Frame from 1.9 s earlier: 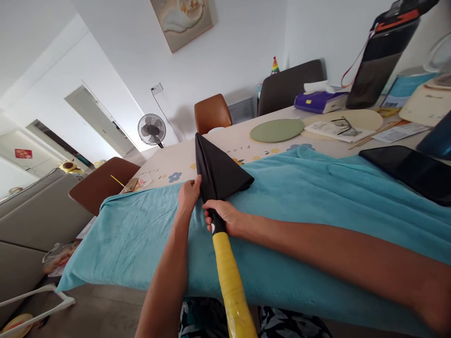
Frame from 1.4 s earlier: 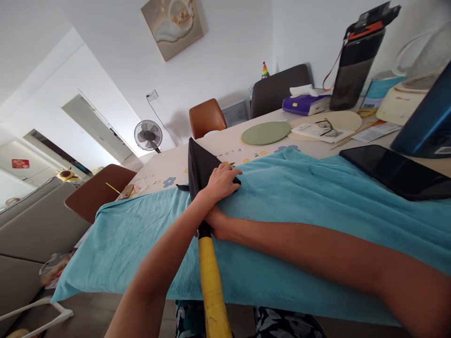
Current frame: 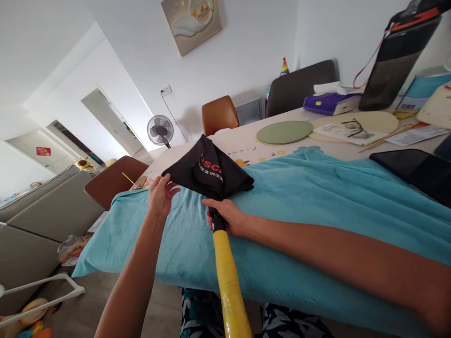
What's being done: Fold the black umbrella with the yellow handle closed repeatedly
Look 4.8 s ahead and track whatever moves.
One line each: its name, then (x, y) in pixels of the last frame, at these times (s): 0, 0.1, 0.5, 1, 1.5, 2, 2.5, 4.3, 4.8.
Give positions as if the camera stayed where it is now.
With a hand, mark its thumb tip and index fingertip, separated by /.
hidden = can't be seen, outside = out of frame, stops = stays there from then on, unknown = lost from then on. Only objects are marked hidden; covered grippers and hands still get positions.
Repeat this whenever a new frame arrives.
left hand: (171, 176)/(166, 180) (168, 183)/(164, 187) (170, 199)/(166, 202) (205, 216)/(206, 214) (212, 224)/(215, 216) (201, 192)/(204, 191) (213, 196)/(210, 198) (188, 203)/(191, 195) unknown
right hand: (203, 202)/(209, 206) (204, 199)/(210, 206) (206, 203)/(210, 207) (205, 201)/(207, 207) (203, 204)/(209, 206) (206, 201)/(209, 203) (207, 192)/(210, 198) (204, 201)/(207, 203) (203, 192)/(205, 199)

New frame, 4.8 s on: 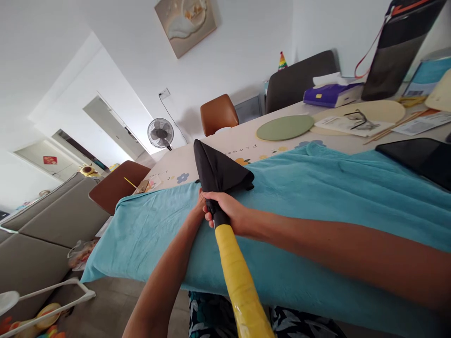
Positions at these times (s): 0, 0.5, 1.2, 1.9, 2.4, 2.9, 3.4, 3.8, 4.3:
black umbrella with yellow handle: (216, 202) (219, 206) (205, 207) (206, 200) stops
right hand: (204, 194)/(206, 201) (206, 207)/(209, 211) (193, 211)/(195, 212) (195, 206)/(198, 209) (195, 205)/(199, 207) (193, 204)/(198, 207) (195, 197)/(199, 206) (195, 201)/(199, 208) (197, 206)/(200, 208)

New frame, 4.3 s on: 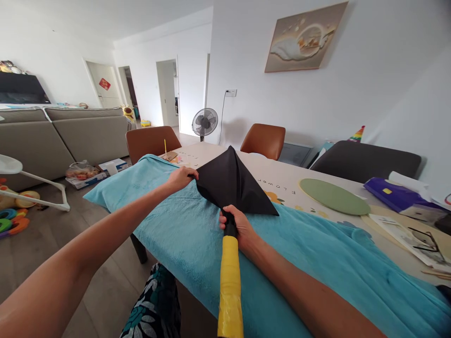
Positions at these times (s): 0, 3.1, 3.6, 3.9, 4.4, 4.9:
black umbrella with yellow handle: (230, 208) (240, 210) (243, 209) (242, 206) (237, 206) (238, 207)
left hand: (192, 179)/(199, 182) (275, 202)/(282, 203) (293, 195)/(298, 199) (236, 156)/(240, 153) (207, 178)/(206, 177) (206, 177)/(205, 175)

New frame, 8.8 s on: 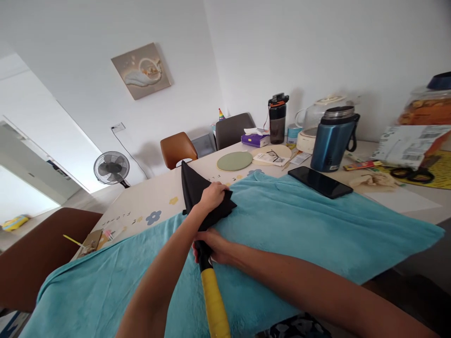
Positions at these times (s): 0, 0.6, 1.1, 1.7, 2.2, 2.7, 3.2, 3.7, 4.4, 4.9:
black umbrella with yellow handle: (200, 230) (200, 232) (200, 230) (200, 232) (205, 226) (210, 221) (203, 229) (203, 228) stops
left hand: (221, 191)/(229, 191) (154, 228)/(156, 226) (160, 231)/(161, 226) (199, 255)/(205, 245) (192, 214)/(196, 211) unknown
right hand: (191, 238)/(194, 238) (191, 235)/(196, 236) (191, 232)/(195, 236) (191, 235)/(195, 237) (197, 224)/(196, 226) (199, 215)/(201, 219) (193, 233)/(196, 234) (194, 234)/(196, 233) (194, 232)/(197, 232) (195, 225)/(198, 229)

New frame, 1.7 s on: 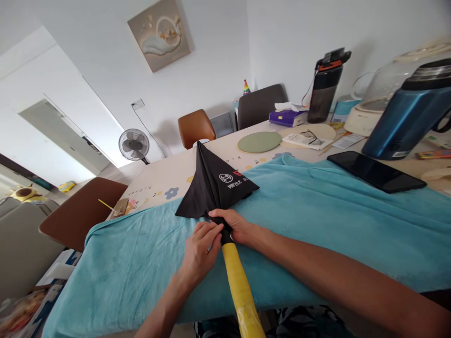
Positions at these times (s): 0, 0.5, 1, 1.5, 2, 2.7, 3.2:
black umbrella with yellow handle: (218, 212) (223, 207) (230, 203) (221, 210) (221, 209) (223, 209) (221, 206)
left hand: (217, 234)/(224, 225) (210, 194)/(214, 192) unknown
right hand: (209, 214)/(213, 216) (216, 205)/(214, 206) (219, 196)/(221, 200) (211, 212)/(214, 213) (212, 214)/(214, 213) (212, 211)/(215, 212) (214, 205)/(216, 210)

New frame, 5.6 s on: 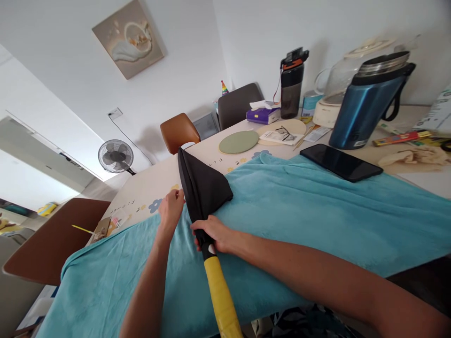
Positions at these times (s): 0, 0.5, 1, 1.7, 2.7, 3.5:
left hand: (186, 189)/(187, 197) (232, 176)/(219, 182) unknown

